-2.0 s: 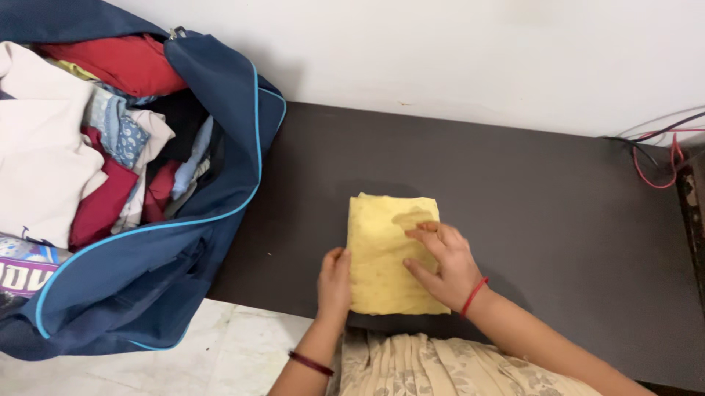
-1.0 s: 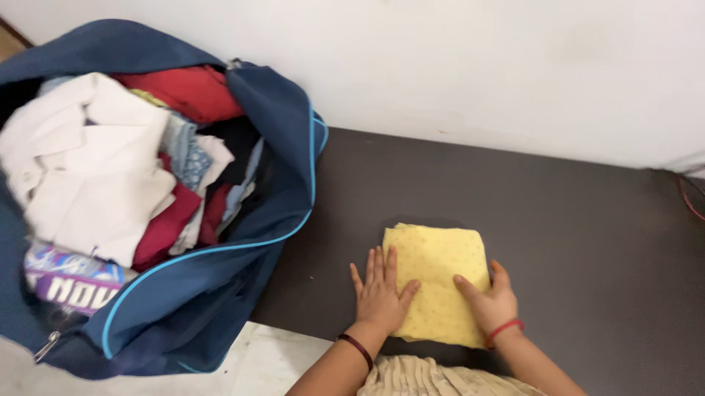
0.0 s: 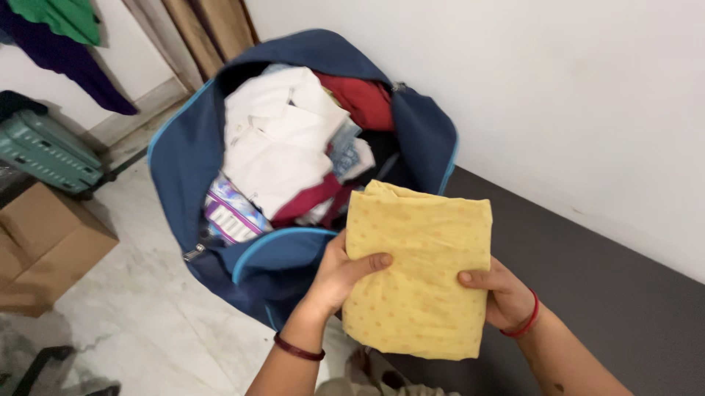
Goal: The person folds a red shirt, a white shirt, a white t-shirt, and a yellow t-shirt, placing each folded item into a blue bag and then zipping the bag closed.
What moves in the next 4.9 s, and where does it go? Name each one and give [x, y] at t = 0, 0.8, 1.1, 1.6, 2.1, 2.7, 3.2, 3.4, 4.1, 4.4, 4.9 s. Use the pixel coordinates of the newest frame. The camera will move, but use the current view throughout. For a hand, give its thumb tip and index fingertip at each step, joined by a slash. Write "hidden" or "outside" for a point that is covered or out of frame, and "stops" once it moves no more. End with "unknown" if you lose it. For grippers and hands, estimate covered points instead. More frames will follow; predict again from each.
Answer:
folded yellow t-shirt: [418, 272] [259, 204] [236, 208] [273, 214] [245, 176] [260, 186] [260, 186] [260, 186] [259, 174] [283, 179] [444, 144]
blue duffel bag: [300, 176] [353, 187] [343, 183] [327, 174] [291, 164] [325, 183] [319, 188] [313, 182] [307, 185] [313, 184] [316, 181]
left hand: [389, 259]/[385, 234] [185, 187]/[183, 179] [187, 186]/[182, 177] [216, 207]/[215, 194] [259, 232]/[258, 217] [328, 246]/[323, 259] [328, 261]/[321, 260] [298, 269]/[284, 262] [256, 296]/[232, 297] [250, 264]/[234, 266] [256, 209]/[188, 178]
right hand: [465, 274]/[439, 246] [284, 180]/[284, 126] [251, 184]/[228, 136] [222, 193]/[214, 159] [288, 211]/[280, 206] [385, 258]/[380, 238] [374, 248]/[367, 236] [360, 220]/[359, 212] [242, 250]/[236, 242] [280, 246]/[280, 243] [369, 205]/[367, 179]

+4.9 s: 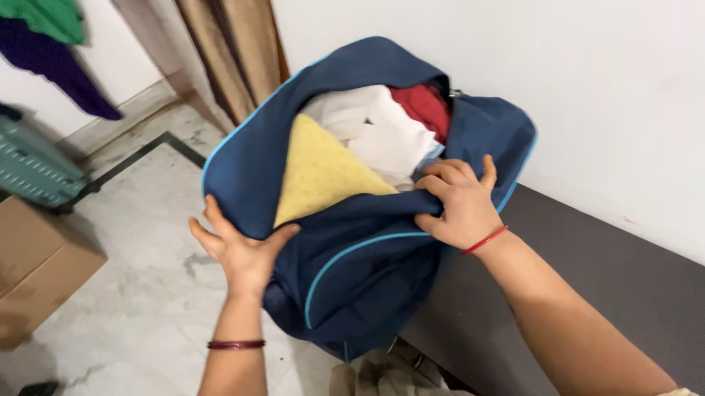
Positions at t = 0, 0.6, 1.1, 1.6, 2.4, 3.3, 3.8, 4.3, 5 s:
blue duffel bag: [361, 196] [356, 205] [457, 265] [537, 264] [533, 250] [587, 254] [530, 212] [529, 214] [528, 226]
left hand: [295, 229]/[219, 197] [294, 249]/[231, 223] [363, 292]/[310, 241] [435, 196]/[422, 137] [460, 240]/[473, 213] outside outside outside outside
right hand: [425, 220]/[422, 192] [487, 216]/[489, 200] [670, 364]/[678, 302] outside [666, 361]/[625, 296] outside outside outside outside

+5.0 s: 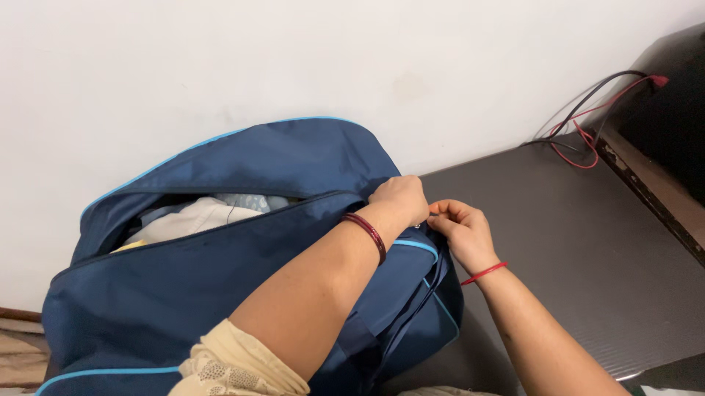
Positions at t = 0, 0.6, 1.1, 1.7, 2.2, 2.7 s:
blue duffel bag: [256, 264] [271, 283] [261, 308] [242, 317] [232, 335] [174, 361]
left hand: [419, 212]/[414, 201] [245, 162]/[246, 159] [122, 247]/[111, 245] [41, 351]/[5, 361] [86, 379]/[73, 382] [171, 375]/[162, 292]
right hand: [433, 219]/[426, 213] [449, 215]/[444, 209] [279, 226]/[273, 191] [154, 270]/[155, 261] [158, 286]/[154, 276] [116, 312]/[115, 302]

